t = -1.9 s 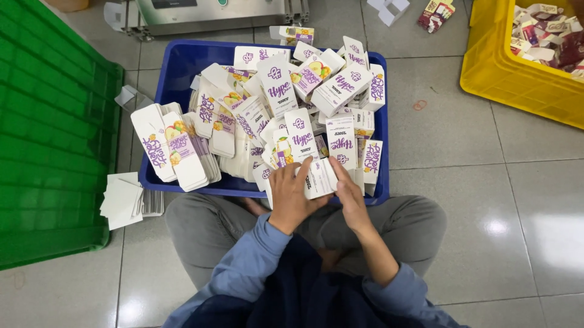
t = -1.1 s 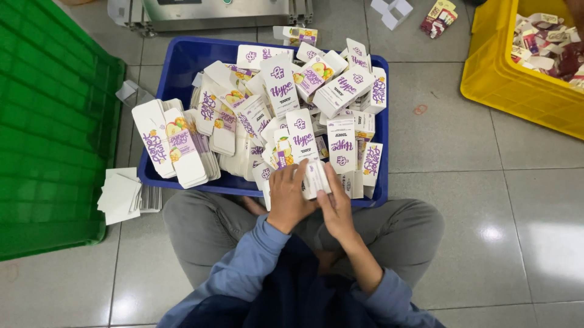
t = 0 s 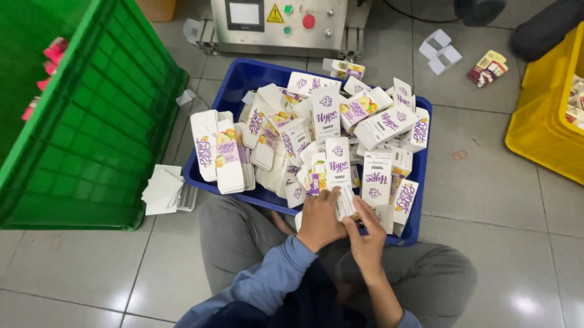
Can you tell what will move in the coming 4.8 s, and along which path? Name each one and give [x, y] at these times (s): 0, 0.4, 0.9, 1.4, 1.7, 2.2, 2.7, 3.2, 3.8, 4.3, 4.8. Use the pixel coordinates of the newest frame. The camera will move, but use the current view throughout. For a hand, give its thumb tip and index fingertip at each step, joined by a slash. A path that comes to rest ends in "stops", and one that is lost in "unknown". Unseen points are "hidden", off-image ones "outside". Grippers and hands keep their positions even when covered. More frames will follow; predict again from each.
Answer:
white and purple Hype carton: [334, 208] [320, 202] [323, 204] [323, 207] [324, 207] [325, 206] [325, 208] [333, 206] [329, 205] [346, 226] [339, 204]
left hand: [343, 222]/[337, 188] [344, 217]/[333, 176] [341, 215]/[337, 179] [347, 217]/[343, 184] [347, 219]/[343, 184] [344, 215]/[344, 182] [348, 208]/[345, 184] [353, 223]/[350, 185] [353, 222]/[336, 176] [348, 195]/[351, 179] [341, 167]/[341, 165]
right hand: [343, 217]/[354, 198] [364, 201]/[360, 193] [353, 204]/[352, 192] [360, 204]/[355, 183] [365, 204]/[362, 182] [354, 207]/[357, 183] [322, 223]/[356, 185] [354, 213]/[357, 189] [346, 218]/[362, 193] [365, 200]/[362, 189] [351, 174]/[347, 171]

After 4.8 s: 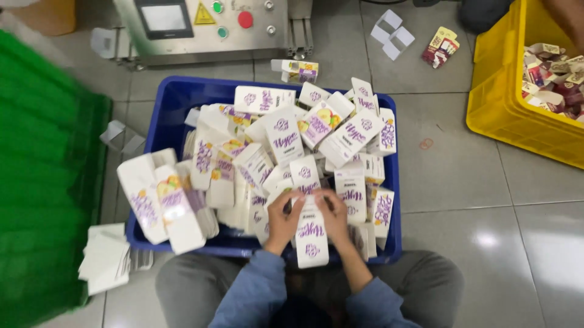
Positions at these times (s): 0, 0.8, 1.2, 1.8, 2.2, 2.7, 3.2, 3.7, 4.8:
white and purple Hype carton: [310, 230] [309, 224] [235, 177] [198, 153] stops
white and purple Hype carton: [299, 179] [299, 179] [299, 179] [296, 188] [289, 179] [289, 187] [288, 186] [262, 218] [289, 196]
left hand: [305, 198]/[304, 195] [298, 193]/[299, 194] [225, 177]/[208, 173] [284, 212]/[265, 192] [292, 216]/[276, 198] [294, 226]/[282, 208] [294, 221]/[267, 196] [263, 224]/[259, 217] [281, 221]/[279, 211]
right hand: [317, 197]/[313, 194] [315, 195]/[311, 196] [317, 197]/[319, 185] [293, 213]/[317, 186] [294, 204]/[313, 183] [291, 211]/[315, 186] [297, 212]/[300, 197] [275, 261]/[285, 222] [316, 219]/[312, 206]

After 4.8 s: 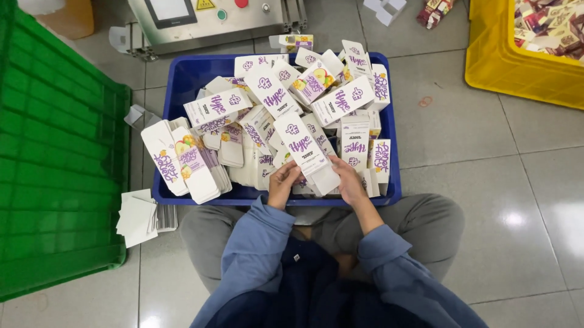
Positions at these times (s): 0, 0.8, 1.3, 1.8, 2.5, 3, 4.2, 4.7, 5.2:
white and purple Hype carton: [305, 150] [285, 159] [281, 159] [311, 163] [316, 195] [320, 202] [322, 200] [324, 210] [316, 209]
left hand: [299, 169]/[296, 162] [277, 159]/[286, 159] [270, 160]/[282, 160] [323, 171]/[316, 164] [322, 192]/[298, 160] [326, 201]/[314, 173] [320, 195]/[310, 167] [327, 205]/[318, 179] [322, 204]/[312, 169]
right hand: [333, 166]/[328, 156] [331, 168]/[327, 157] [331, 168]/[328, 161] [322, 177]/[333, 161] [329, 191]/[335, 159] [331, 196]/[326, 173] [335, 181]/[335, 180] [332, 188]/[337, 170] [337, 193]/[340, 191]

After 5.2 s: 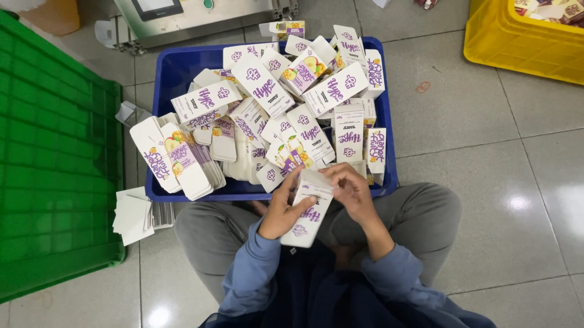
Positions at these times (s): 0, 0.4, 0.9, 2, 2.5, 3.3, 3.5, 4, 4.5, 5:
white and purple Hype carton: [308, 208] [308, 207] [308, 207] [312, 203] [311, 204] [213, 122] stops
white and purple Hype carton: [303, 138] [303, 138] [303, 138] [303, 138] [303, 138] [296, 137] [296, 138] [296, 141] [296, 155] [301, 149]
left hand: [315, 202]/[303, 166] [329, 217]/[304, 164] [325, 217]/[302, 166] [327, 218]/[309, 167] [332, 213]/[307, 164] [277, 175]/[252, 158] [286, 178]/[270, 162] [292, 166]/[270, 146] [309, 169]/[306, 147] [308, 161]/[279, 142]
right hand: [330, 190]/[334, 187] [320, 186]/[318, 171] [321, 181]/[316, 170] [316, 193]/[312, 174] [310, 194]/[306, 176] [286, 164]/[321, 128] [294, 165]/[324, 128] [293, 170]/[323, 127] [300, 179]/[326, 128] [303, 173]/[332, 128]

